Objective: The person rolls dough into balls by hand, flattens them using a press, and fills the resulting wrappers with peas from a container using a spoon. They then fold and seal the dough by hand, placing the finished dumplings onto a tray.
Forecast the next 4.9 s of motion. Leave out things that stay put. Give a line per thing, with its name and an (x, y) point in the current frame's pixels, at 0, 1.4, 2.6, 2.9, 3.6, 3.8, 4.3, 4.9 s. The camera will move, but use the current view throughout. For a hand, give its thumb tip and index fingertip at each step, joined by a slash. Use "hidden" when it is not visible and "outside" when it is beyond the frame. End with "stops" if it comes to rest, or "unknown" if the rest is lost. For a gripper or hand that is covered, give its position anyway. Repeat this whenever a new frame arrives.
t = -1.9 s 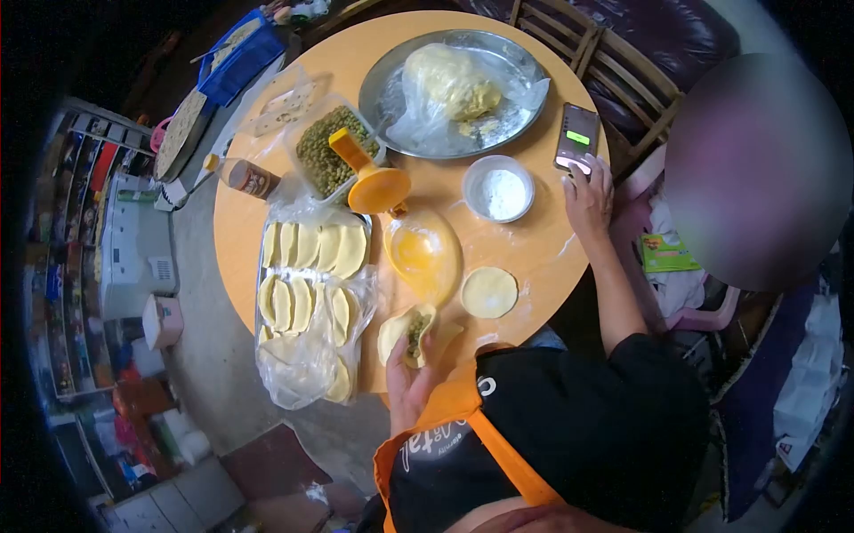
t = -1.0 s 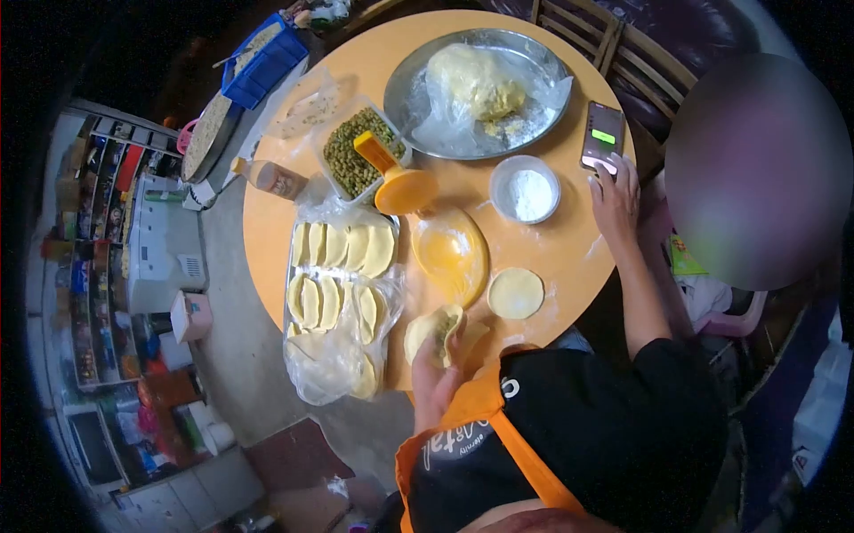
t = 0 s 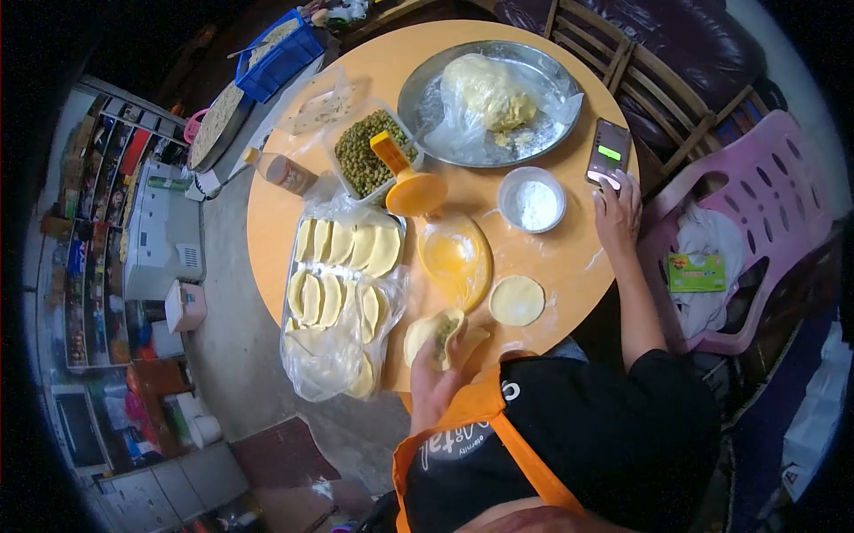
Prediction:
pea-filled dumpling: (435, 338) (434, 339) (430, 341) (422, 343) (428, 355) (428, 353) (424, 357) (422, 358)
left hand: (426, 335)/(442, 323) (430, 341)/(438, 327) (419, 344)/(428, 333) (406, 344)/(412, 329) (417, 366)/(416, 338) stops
right hand: (598, 196)/(605, 179) (611, 195)/(608, 182) (590, 207)/(588, 202) (477, 293)/(465, 287) (456, 333)/(435, 323) (459, 337)/(436, 322) (453, 337)/(435, 328) (452, 334)/(444, 328)

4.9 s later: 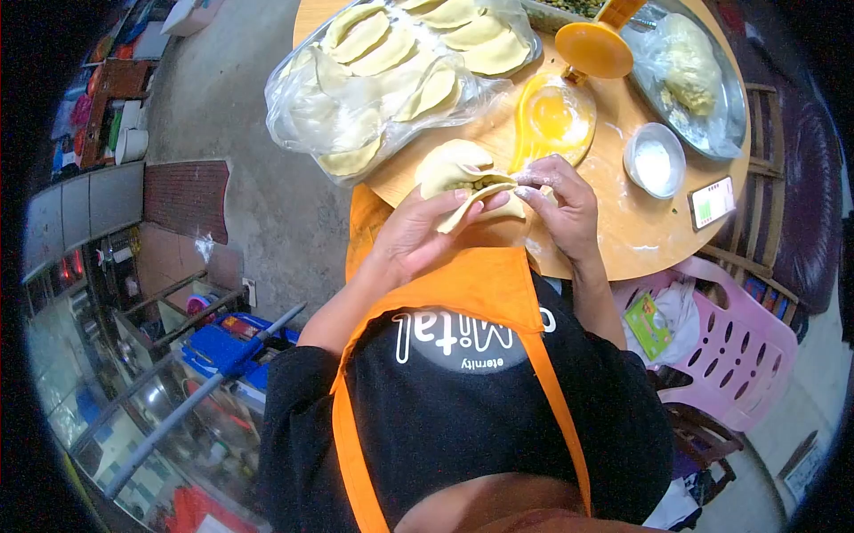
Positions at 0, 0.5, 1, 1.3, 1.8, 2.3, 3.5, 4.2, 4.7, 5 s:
pea-filled dumpling: (468, 188) (469, 190) (469, 191) (471, 190) (473, 196) (473, 198) (468, 204) (472, 202) (486, 198) (482, 197)
left hand: (467, 196)/(478, 164) (468, 198)/(479, 165) (468, 198)/(479, 165) (471, 201)/(482, 168) (476, 205)/(484, 170) (481, 206)/(486, 175) (481, 207)/(488, 188) (476, 200)/(491, 183) (458, 212)/(490, 178) (466, 208)/(487, 179)
right hand: (519, 193)/(520, 180) (519, 192)/(520, 181) (520, 189)/(520, 181) (519, 191)/(519, 179) (517, 198)/(517, 185) (517, 202)/(514, 187) (500, 211)/(498, 193) (499, 208)/(493, 188) (513, 202)/(507, 180) (516, 211)/(511, 194)

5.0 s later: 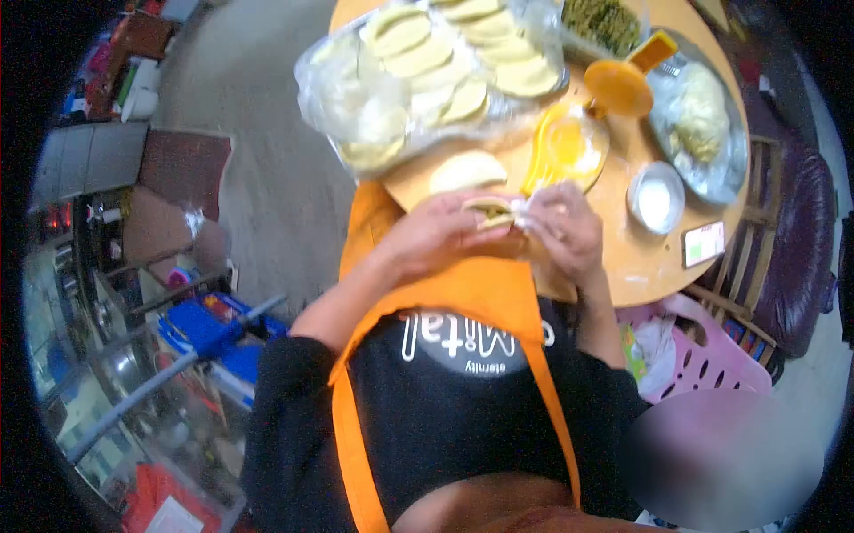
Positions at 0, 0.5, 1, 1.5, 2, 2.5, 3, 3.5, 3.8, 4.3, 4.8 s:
pea-filled dumpling: (499, 211) (506, 213) (506, 216) (497, 219) (482, 220) (470, 219) (466, 219) (466, 221) (468, 218) (467, 206) (515, 183)
left hand: (483, 219)/(505, 195) (498, 216)/(518, 200) (493, 216)/(509, 193) (486, 223)/(509, 210) (477, 197)/(500, 196) (456, 174)/(484, 180) (453, 172)/(499, 184) (454, 172)/(498, 182) (451, 167)/(494, 173) (446, 156)/(500, 169) (494, 173)/(499, 171)
right hand: (528, 229)/(527, 212) (527, 221)/(526, 205) (525, 222)/(522, 208) (514, 232)/(511, 214) (504, 227)/(502, 214) (493, 229)/(482, 214) (483, 232)/(475, 213) (477, 235)/(472, 219) (477, 233)/(470, 215) (471, 221)/(463, 196) (526, 192)/(519, 168)

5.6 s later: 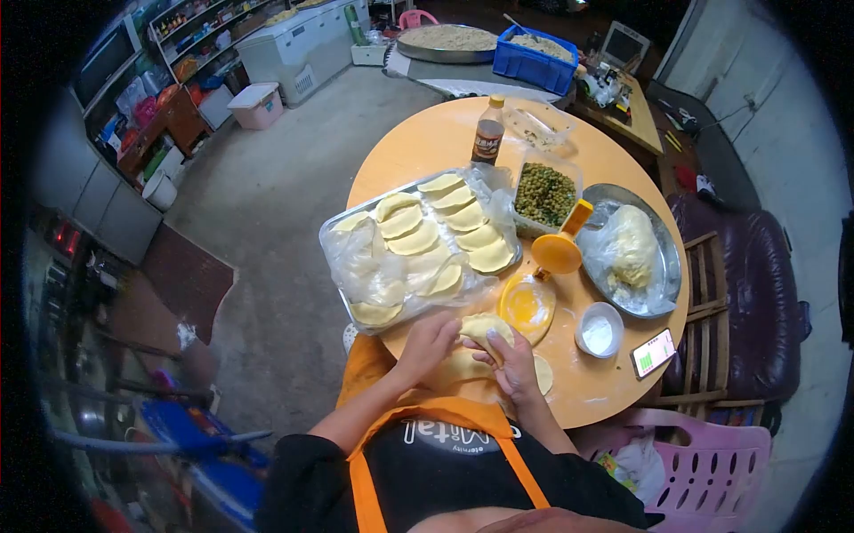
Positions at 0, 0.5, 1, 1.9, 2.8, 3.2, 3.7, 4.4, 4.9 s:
pea-filled dumpling: (484, 330) (476, 339) (473, 342) (469, 355) (465, 360) (469, 364) (464, 361) stops
left hand: (458, 321)/(452, 338) (452, 326)/(448, 337) (452, 328)/(449, 330) (455, 338)/(454, 336) (458, 341)/(460, 348) (461, 350)/(458, 353) (461, 348)/(460, 349) (459, 346)/(458, 351) (455, 343)/(459, 345)
right hand: (491, 333)/(484, 319) (483, 340)/(471, 329) (475, 345)/(468, 335) (469, 354)/(464, 346) (482, 350)/(470, 352) (478, 350)/(478, 349) (478, 346)/(479, 344) (477, 347)/(475, 345) (482, 342)/(479, 343)

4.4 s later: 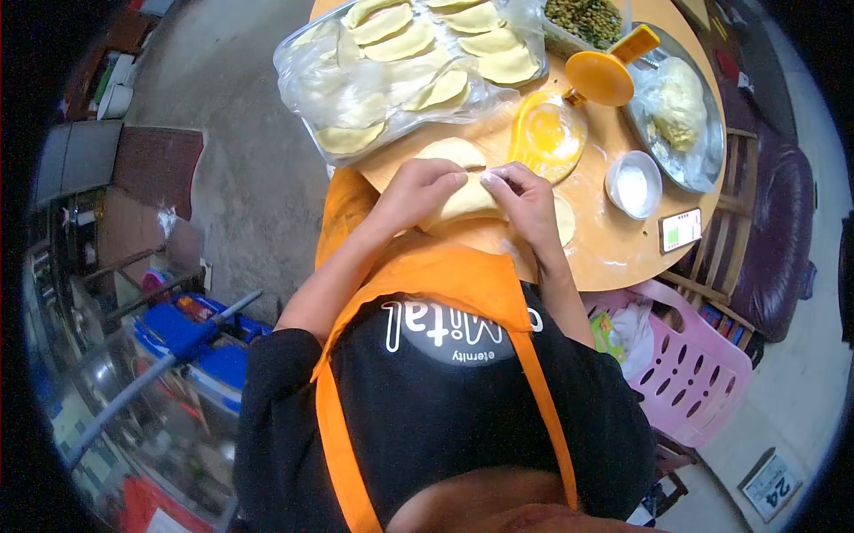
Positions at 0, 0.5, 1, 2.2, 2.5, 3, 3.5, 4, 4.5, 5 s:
pea-filled dumpling: (468, 197) (468, 193) (464, 185) (486, 201) (522, 235) (503, 234) stops
flat round dough wrapper: (562, 221) (562, 221) (562, 221) (544, 225) (586, 200) (523, 187) (508, 191) stops
left hand: (463, 178)/(461, 183) (457, 173)/(461, 176) (454, 163)/(459, 162) (478, 188)/(483, 182) (524, 227)/(530, 218) (518, 170)/(512, 163) (510, 158)/(497, 157) (502, 157)/(494, 155) stops
right hand: (487, 181)/(484, 177) (494, 174)/(489, 174) (499, 169)/(492, 167) (556, 222)/(568, 207) (595, 203)/(599, 197) (538, 178)/(539, 171) (523, 167)/(521, 160) stops

